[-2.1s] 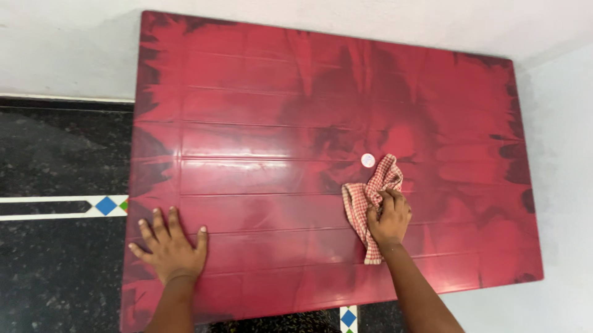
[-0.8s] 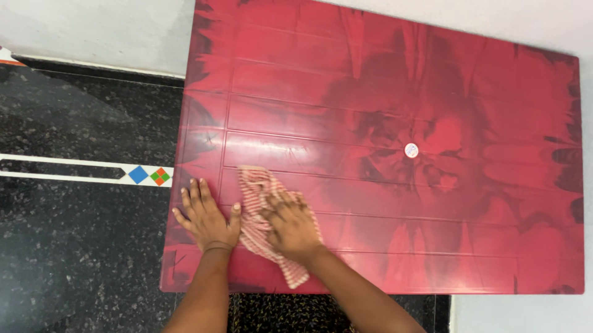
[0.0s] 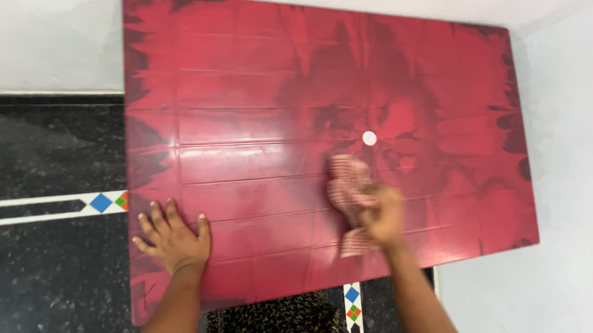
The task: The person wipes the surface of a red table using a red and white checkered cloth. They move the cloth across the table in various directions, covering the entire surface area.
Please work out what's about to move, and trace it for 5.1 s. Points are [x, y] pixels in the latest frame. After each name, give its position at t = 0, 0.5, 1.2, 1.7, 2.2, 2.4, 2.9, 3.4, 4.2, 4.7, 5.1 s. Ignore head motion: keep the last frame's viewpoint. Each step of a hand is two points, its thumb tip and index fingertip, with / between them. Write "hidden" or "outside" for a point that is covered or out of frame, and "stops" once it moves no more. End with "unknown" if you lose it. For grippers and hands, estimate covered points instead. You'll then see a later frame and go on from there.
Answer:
red and white checkered cloth: [353, 203] [363, 212] [296, 216] [419, 180] [386, 219] [415, 205] [462, 171] [440, 164] [515, 157] [417, 197] [519, 173]
left hand: [204, 218]/[169, 202] [204, 216]/[169, 201] [200, 213]/[168, 205] [195, 216]/[166, 206] [230, 201]/[200, 180] [303, 197]/[280, 158] [396, 210]/[377, 156] [390, 209]/[370, 156] [383, 213]/[365, 158] stops
right hand: [357, 212]/[361, 195] [355, 220]/[349, 206] [286, 235]/[280, 212] [404, 177]/[409, 160] [375, 220]/[371, 207] [405, 206]/[407, 198] [457, 182]/[467, 169] [426, 168]/[428, 151] [493, 154]/[509, 140] [410, 210]/[405, 193] [495, 168]/[511, 157]

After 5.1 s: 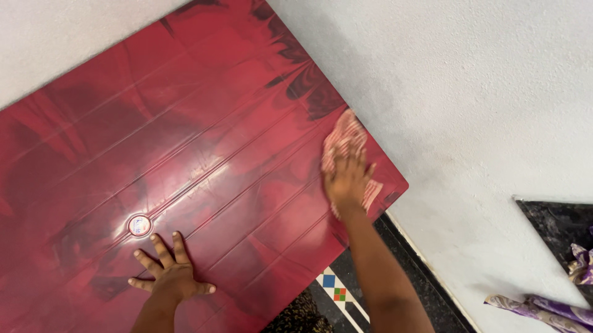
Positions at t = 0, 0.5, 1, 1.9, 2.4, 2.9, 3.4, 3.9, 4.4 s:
red and white checkered cloth: [349, 162] [318, 117] [383, 170] [318, 124] [344, 196] [243, 236] [287, 164] [271, 211] [345, 117]
right hand: [324, 168]/[338, 146] [296, 130]/[303, 107] [364, 177]/[381, 160] [301, 142]/[301, 119] [322, 219]/[332, 192] [261, 237]/[257, 218] [263, 173]/[273, 145] [259, 219]/[253, 193] [331, 120]/[342, 99]

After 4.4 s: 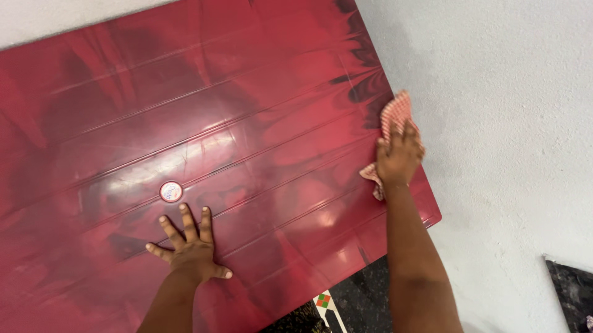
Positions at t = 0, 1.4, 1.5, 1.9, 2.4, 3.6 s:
red and white checkered cloth: [393, 141] [370, 205] [343, 218] [269, 254] [310, 248] [172, 321]
left hand: [231, 278]/[205, 209] [229, 274]/[207, 202] [229, 275]/[208, 201] [238, 262]/[217, 203] outside outside
right hand: [379, 140]/[394, 123] [353, 215]/[355, 193] [329, 228]/[329, 205] [257, 267]/[246, 252] [294, 259]/[286, 237] outside/[145, 316]

